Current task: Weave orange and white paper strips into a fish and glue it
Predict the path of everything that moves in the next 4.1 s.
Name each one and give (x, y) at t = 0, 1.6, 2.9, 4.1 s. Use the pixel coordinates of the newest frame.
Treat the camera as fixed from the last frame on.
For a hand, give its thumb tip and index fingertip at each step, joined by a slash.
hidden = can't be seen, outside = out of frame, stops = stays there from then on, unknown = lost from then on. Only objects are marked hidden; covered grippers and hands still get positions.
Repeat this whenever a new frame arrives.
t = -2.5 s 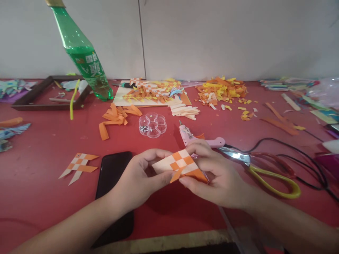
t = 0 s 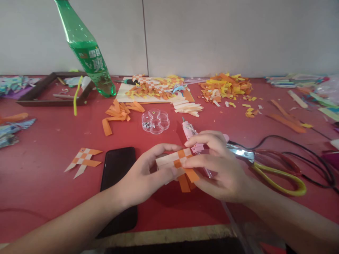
orange and white woven paper fish: (180, 164) (165, 139) stops
pink hot glue gun: (192, 136) (211, 158) (214, 161) (215, 129)
left hand: (181, 166)/(180, 151) (163, 147)/(160, 143) (163, 148)/(161, 145) (161, 142)/(161, 141)
right hand: (192, 167)/(186, 168) (207, 158)/(200, 153) (208, 153)/(207, 153) (213, 137)/(207, 126)

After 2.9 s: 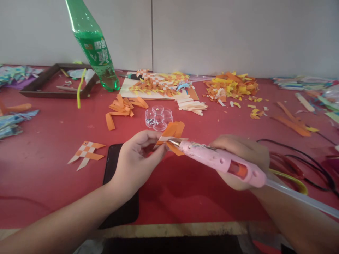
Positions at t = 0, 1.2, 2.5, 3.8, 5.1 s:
orange and white woven paper fish: (171, 138) (170, 136) (182, 164) (185, 165) (184, 157)
pink hot glue gun: (218, 160) (220, 128) (196, 135) stops
left hand: (168, 145)/(166, 141) (165, 138)/(165, 138) (187, 166)/(181, 171) (189, 166)/(186, 171) (187, 164)/(185, 169)
right hand: (212, 151)/(211, 152) (217, 137)/(212, 125) (197, 157)/(202, 163) (195, 161)/(197, 166) (191, 160)/(191, 161)

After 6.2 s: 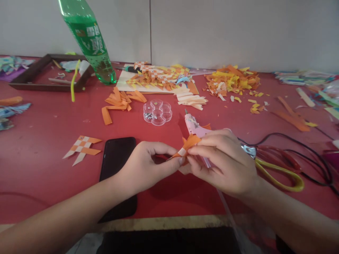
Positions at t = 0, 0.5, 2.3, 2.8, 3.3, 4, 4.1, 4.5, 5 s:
orange and white woven paper fish: (185, 150) (186, 152) (167, 134) (167, 133) (166, 129) (162, 126) (162, 125) (162, 127) (163, 129)
scissors with yellow and red handles: (264, 163) (264, 163) hidden (239, 158) (213, 155) (199, 149) stops
left hand: (185, 160)/(188, 166) (184, 158)/(187, 163) (166, 131)/(164, 137) (167, 132)/(160, 136) (164, 130)/(163, 134) (162, 124)/(161, 129) (162, 125)/(161, 129) (162, 127)/(158, 132) (163, 128)/(160, 133)
right hand: (190, 154)/(190, 158) (196, 150)/(198, 157) unknown

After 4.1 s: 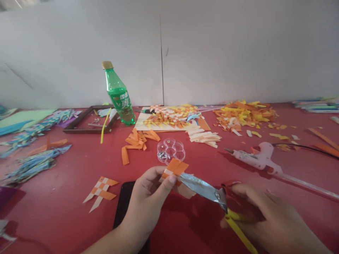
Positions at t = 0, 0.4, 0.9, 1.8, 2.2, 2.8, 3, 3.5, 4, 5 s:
orange and white woven paper fish: (176, 174) (177, 176) (177, 177) (179, 182) (180, 184) (181, 188) (181, 189) (182, 193) (151, 161) (187, 218)
scissors with yellow and red handles: (221, 198) (222, 200) (222, 201) (225, 202) (227, 202) (229, 204) (229, 204) (231, 206) (232, 212) (239, 187)
left hand: (176, 175)/(175, 178) (177, 177)/(173, 181) (177, 177)/(175, 181) (179, 179)/(177, 183) (179, 181)/(177, 187) (183, 187)/(176, 193) (181, 187)/(175, 192) (181, 190)/(171, 194) (157, 162)/(145, 161) (190, 219)/(194, 183)
right hand: (222, 216)/(228, 194) (221, 218)/(228, 200) (222, 216)/(231, 201) (224, 219)/(235, 206) (226, 219)/(235, 207) (230, 217)/(239, 207) (231, 213)/(238, 205) (230, 218)/(239, 209) (241, 213)/(246, 206) (232, 195)/(245, 191)

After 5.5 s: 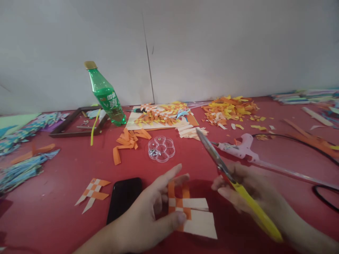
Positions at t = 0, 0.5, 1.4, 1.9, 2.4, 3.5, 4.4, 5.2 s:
orange and white woven paper fish: (184, 210) (200, 235) (163, 173) (157, 169) (154, 166) (155, 171) (158, 173) (158, 173)
scissors with yellow and red handles: (228, 175) (216, 176) (232, 160) (217, 188) hidden (210, 190) (212, 193) (213, 192)
left hand: (186, 214)/(179, 165) (196, 253)/(209, 197) (168, 176)/(143, 151) (165, 172)/(138, 150) (157, 170)/(138, 149) (163, 174)/(152, 169) (165, 177)/(152, 170) (164, 177)/(151, 170)
right hand: (215, 184)/(222, 184) (210, 210)/(195, 196) (215, 172)/(222, 165) (213, 199)/(224, 189) unknown

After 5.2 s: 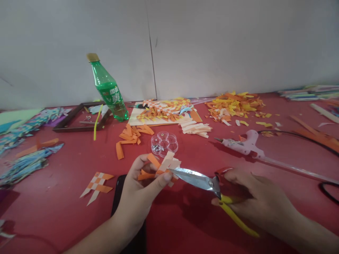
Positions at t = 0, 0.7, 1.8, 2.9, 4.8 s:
orange and white woven paper fish: (162, 167) (147, 185) (147, 189) (149, 162) (162, 170)
scissors with yellow and red handles: (216, 187) (220, 185) (243, 174) (242, 172) (236, 168)
left hand: (168, 171)/(155, 164) (150, 176)/(148, 170) (146, 185)/(152, 174) (153, 161)/(146, 162) (168, 169)/(158, 170)
right hand: (212, 197)/(225, 188) (214, 192)/(228, 186) (262, 177)/(250, 176) (176, 184)/(173, 161) (250, 173)/(244, 164)

